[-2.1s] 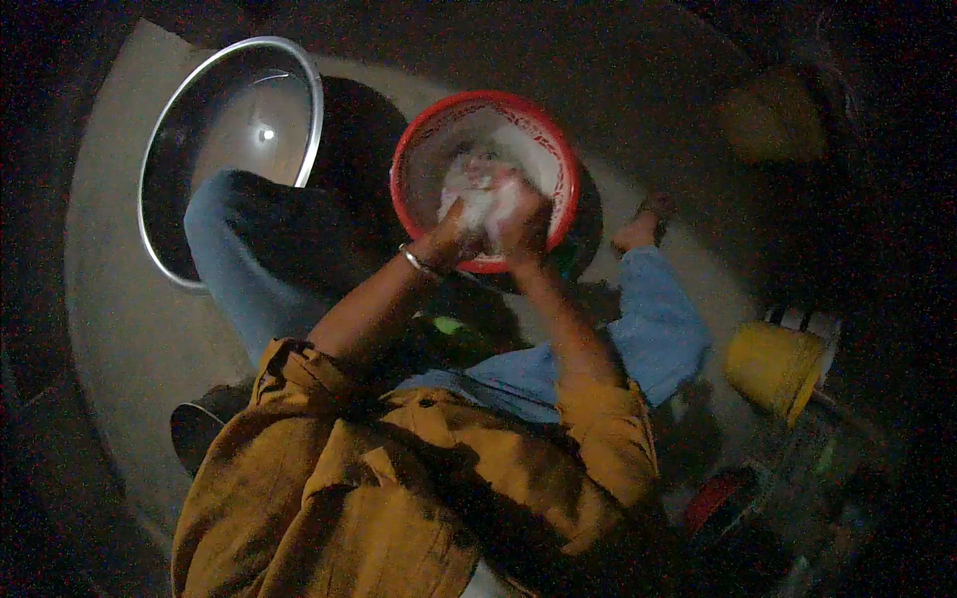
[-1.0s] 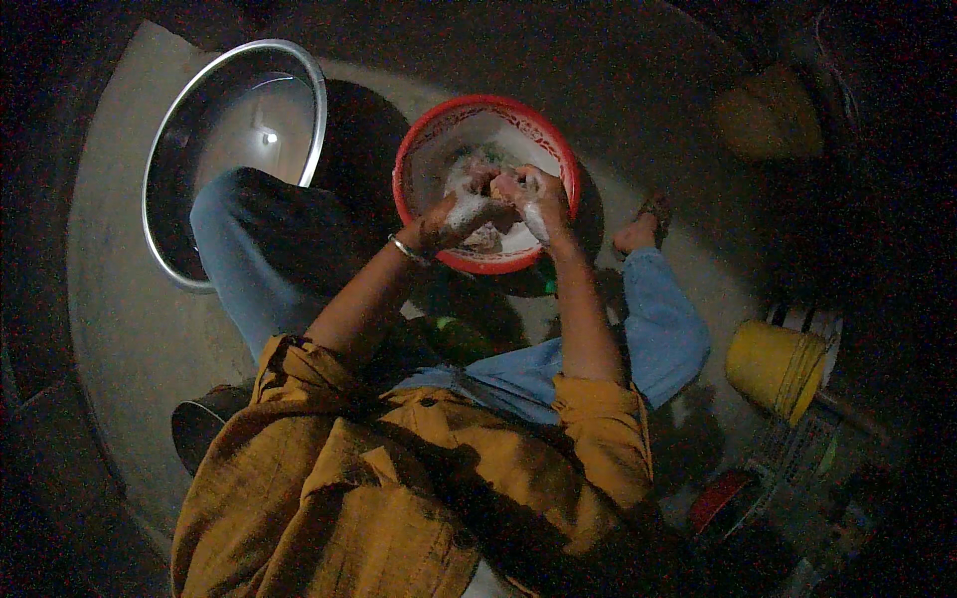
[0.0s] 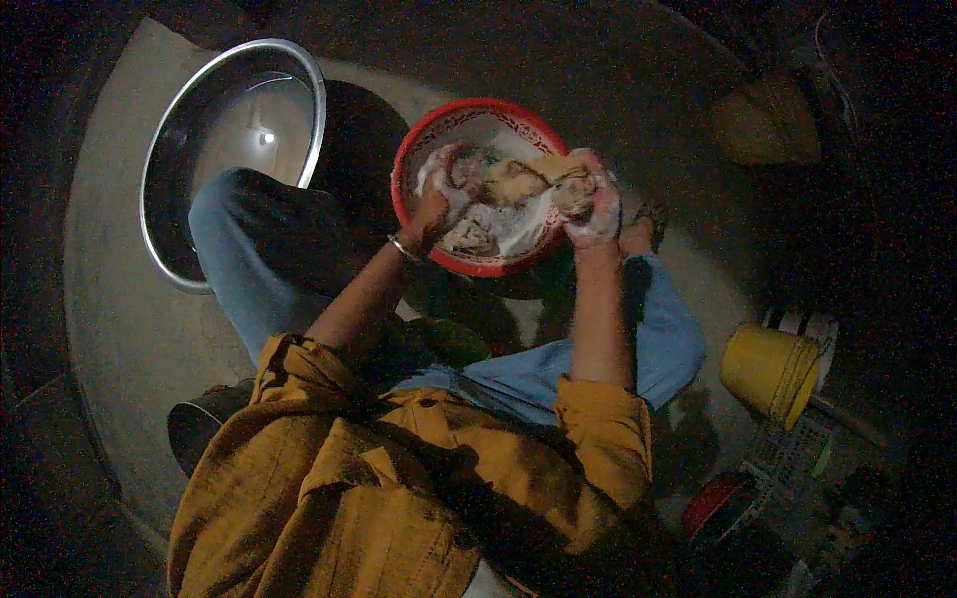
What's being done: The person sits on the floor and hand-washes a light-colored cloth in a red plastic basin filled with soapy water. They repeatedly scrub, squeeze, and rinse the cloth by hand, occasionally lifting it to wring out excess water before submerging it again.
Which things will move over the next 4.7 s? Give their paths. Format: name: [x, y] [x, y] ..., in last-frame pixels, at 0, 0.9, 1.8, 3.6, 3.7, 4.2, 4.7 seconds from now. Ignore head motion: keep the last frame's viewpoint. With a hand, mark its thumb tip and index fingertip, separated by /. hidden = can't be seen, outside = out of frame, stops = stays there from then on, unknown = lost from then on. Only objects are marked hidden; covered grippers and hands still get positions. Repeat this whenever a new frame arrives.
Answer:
beige cloth: [523, 182] [516, 160] [502, 171] [515, 186] stops
left hand: [481, 179]/[474, 145] [495, 154]/[513, 155] [458, 138]/[486, 132] [482, 155]/[480, 146] [486, 158]/[485, 149] [506, 169]/[508, 153] [520, 189]/[519, 172]
right hand: [591, 162]/[578, 153] [534, 166]/[524, 152] [538, 181]/[535, 166] [551, 180]/[553, 171] [554, 183]/[554, 171] [541, 166]/[548, 151] [536, 181]/[537, 166]

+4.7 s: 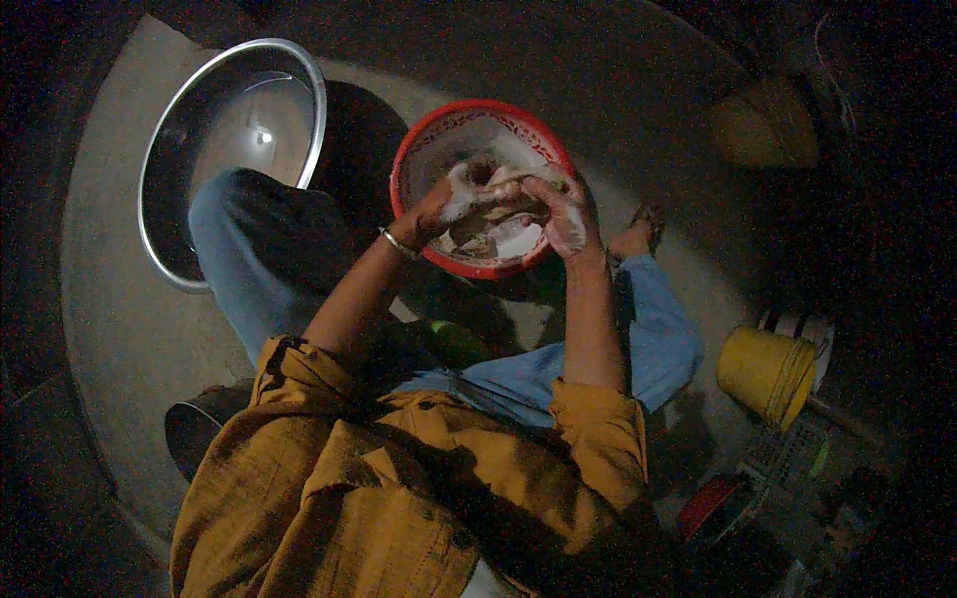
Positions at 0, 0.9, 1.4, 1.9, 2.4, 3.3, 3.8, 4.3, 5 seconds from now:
beige cloth: [508, 188] [487, 226] [510, 225] [515, 200] [479, 229] [515, 196] [500, 235] [505, 241] [506, 210]
left hand: [512, 189]/[512, 172] [485, 203]/[501, 198] [497, 209]/[519, 198] [501, 188]/[506, 188] [482, 194]/[497, 193] [505, 203]/[507, 202] [509, 191]/[521, 213] [503, 196]/[513, 216] [494, 187]/[505, 192]
right hand: [529, 180]/[530, 165] [455, 195]/[474, 173] [505, 178]/[499, 179] [528, 173]/[532, 177] [471, 205]/[477, 186] [539, 198]/[534, 183] [519, 182]/[515, 192] [505, 184]/[510, 200] [510, 199]/[507, 197]

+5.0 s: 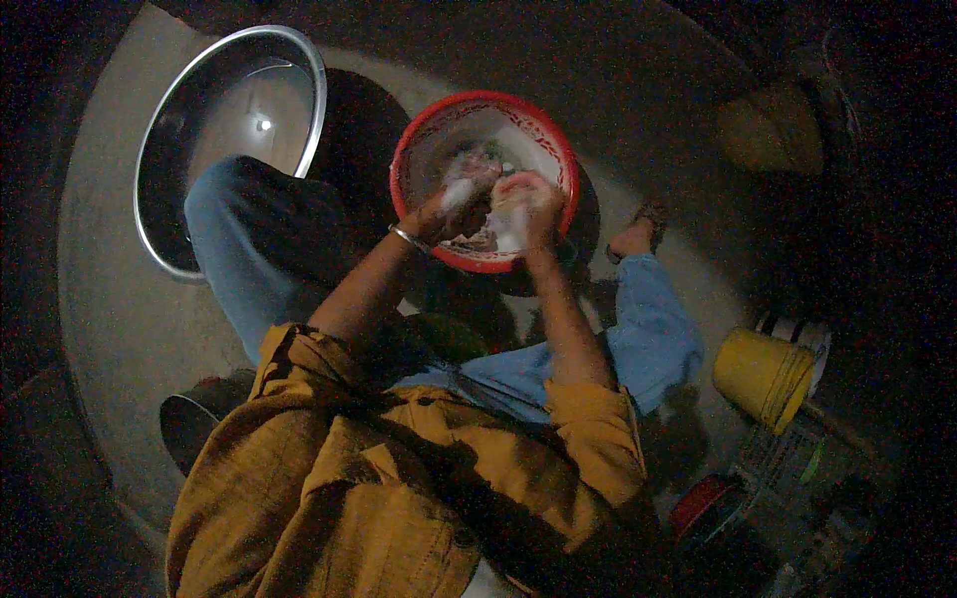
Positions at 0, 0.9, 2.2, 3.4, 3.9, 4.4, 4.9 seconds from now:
beige cloth: [504, 199] [517, 209] [533, 191] [508, 190] [494, 203] [518, 181] [502, 181]
left hand: [492, 175]/[503, 180] [510, 215]/[509, 214] [508, 173]/[514, 182] [493, 145]/[509, 164] [471, 146]/[490, 163] [504, 166]/[511, 167] [474, 137]/[507, 149]
right hand: [508, 187]/[505, 185] [528, 192]/[522, 198] [544, 165]/[535, 169] [522, 170]/[515, 173] [499, 185]/[502, 174] [534, 156]/[540, 167] [524, 161]/[529, 167]

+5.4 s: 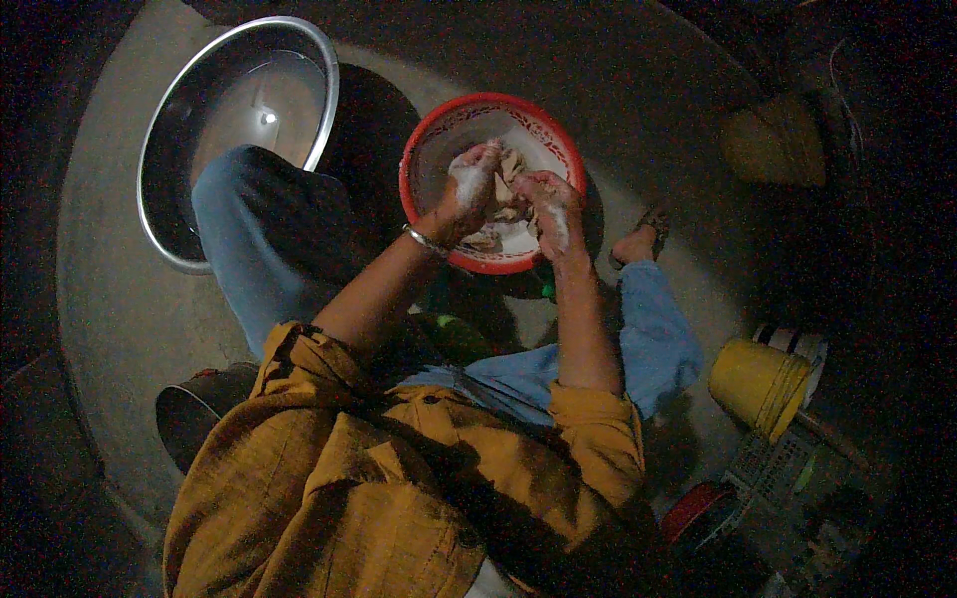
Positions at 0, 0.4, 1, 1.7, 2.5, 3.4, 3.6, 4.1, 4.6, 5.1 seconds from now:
beige cloth: [508, 185] [507, 200] [511, 222] [507, 196] [480, 221] [479, 214] [524, 216] [538, 209] [479, 217] [533, 211]
left hand: [492, 136]/[506, 153] [480, 147]/[503, 165] [507, 187]/[525, 195] [475, 143]/[499, 169] [506, 186]/[525, 203] [509, 167]/[526, 170] [516, 188]/[534, 195] [522, 212]/[524, 213] [505, 171]/[517, 178] [513, 198]/[522, 203]
right hand: [520, 182]/[524, 175] [517, 178]/[521, 174] [522, 171]/[522, 188] [518, 181]/[523, 173] [491, 190]/[500, 195] [504, 179]/[515, 180] [525, 179]/[528, 185] [538, 187]/[537, 196] [498, 187]/[504, 184] [531, 173]/[534, 181]

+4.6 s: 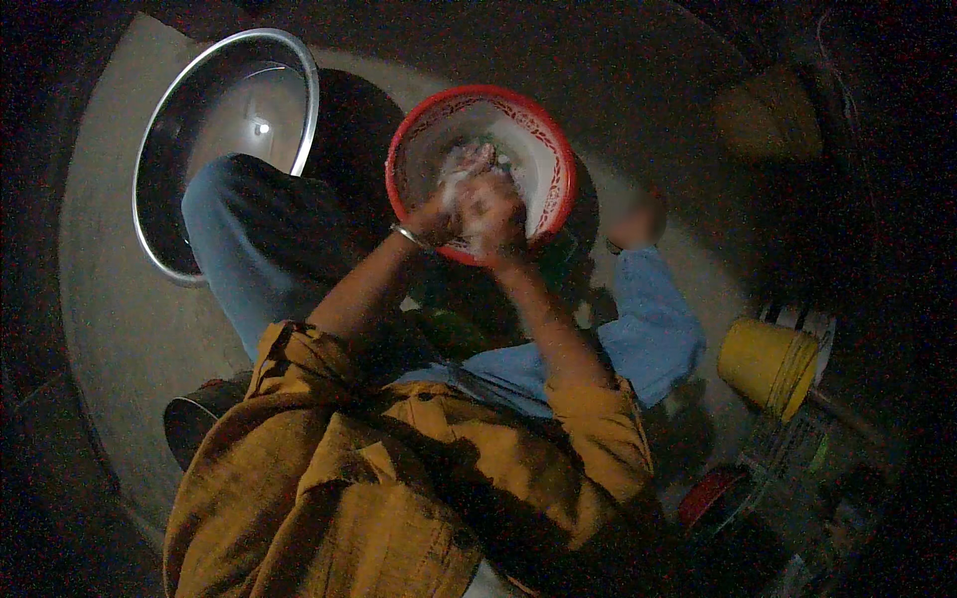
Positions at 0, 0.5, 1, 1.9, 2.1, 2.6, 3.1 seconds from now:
beige cloth: [467, 212] [523, 204] [514, 189] [515, 205] [525, 202] [479, 218] [499, 196]
left hand: [490, 165]/[503, 171] [500, 192]/[510, 196] [485, 183]/[501, 180] [497, 194]/[507, 202] [509, 173]/[522, 183] [471, 194]/[501, 199] [496, 154]/[521, 172]
right hand: [484, 181]/[490, 178] [519, 166]/[523, 174] [520, 165]/[522, 167] [519, 162]/[513, 180] [533, 160]/[520, 173] [491, 178]/[498, 175] [511, 166]/[510, 159]

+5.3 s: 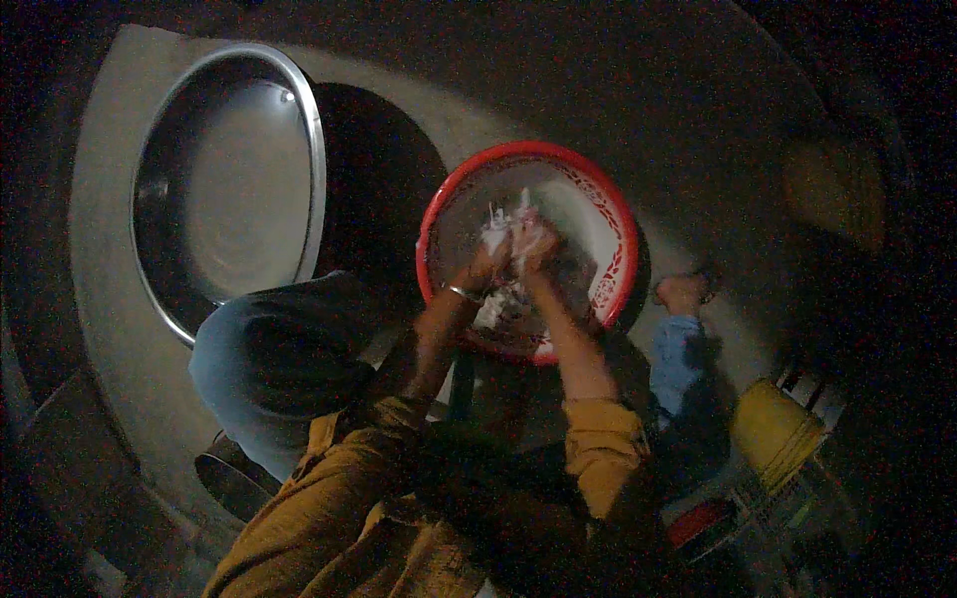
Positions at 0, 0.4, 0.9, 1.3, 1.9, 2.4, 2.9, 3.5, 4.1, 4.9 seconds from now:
beige cloth: [508, 251] [504, 252] [528, 243] [493, 237] [518, 235] [497, 264] [485, 252] [522, 229] [517, 250] [528, 246]
left hand: [505, 215]/[522, 226] [478, 207]/[507, 220] [501, 220]/[517, 226] [468, 215]/[496, 226] [480, 221]/[504, 231] [498, 224]/[517, 242] [469, 216]/[497, 237] [484, 210]/[502, 225] [507, 229]/[519, 237] [519, 241]/[519, 230]
right hand: [521, 228]/[527, 217] [514, 236]/[517, 238] [537, 228]/[548, 218] [480, 258]/[481, 259] [552, 227]/[561, 217] [504, 244]/[503, 242] [493, 242]/[499, 230] [539, 208]/[553, 196] [529, 223]/[536, 212] [526, 213]/[530, 212]

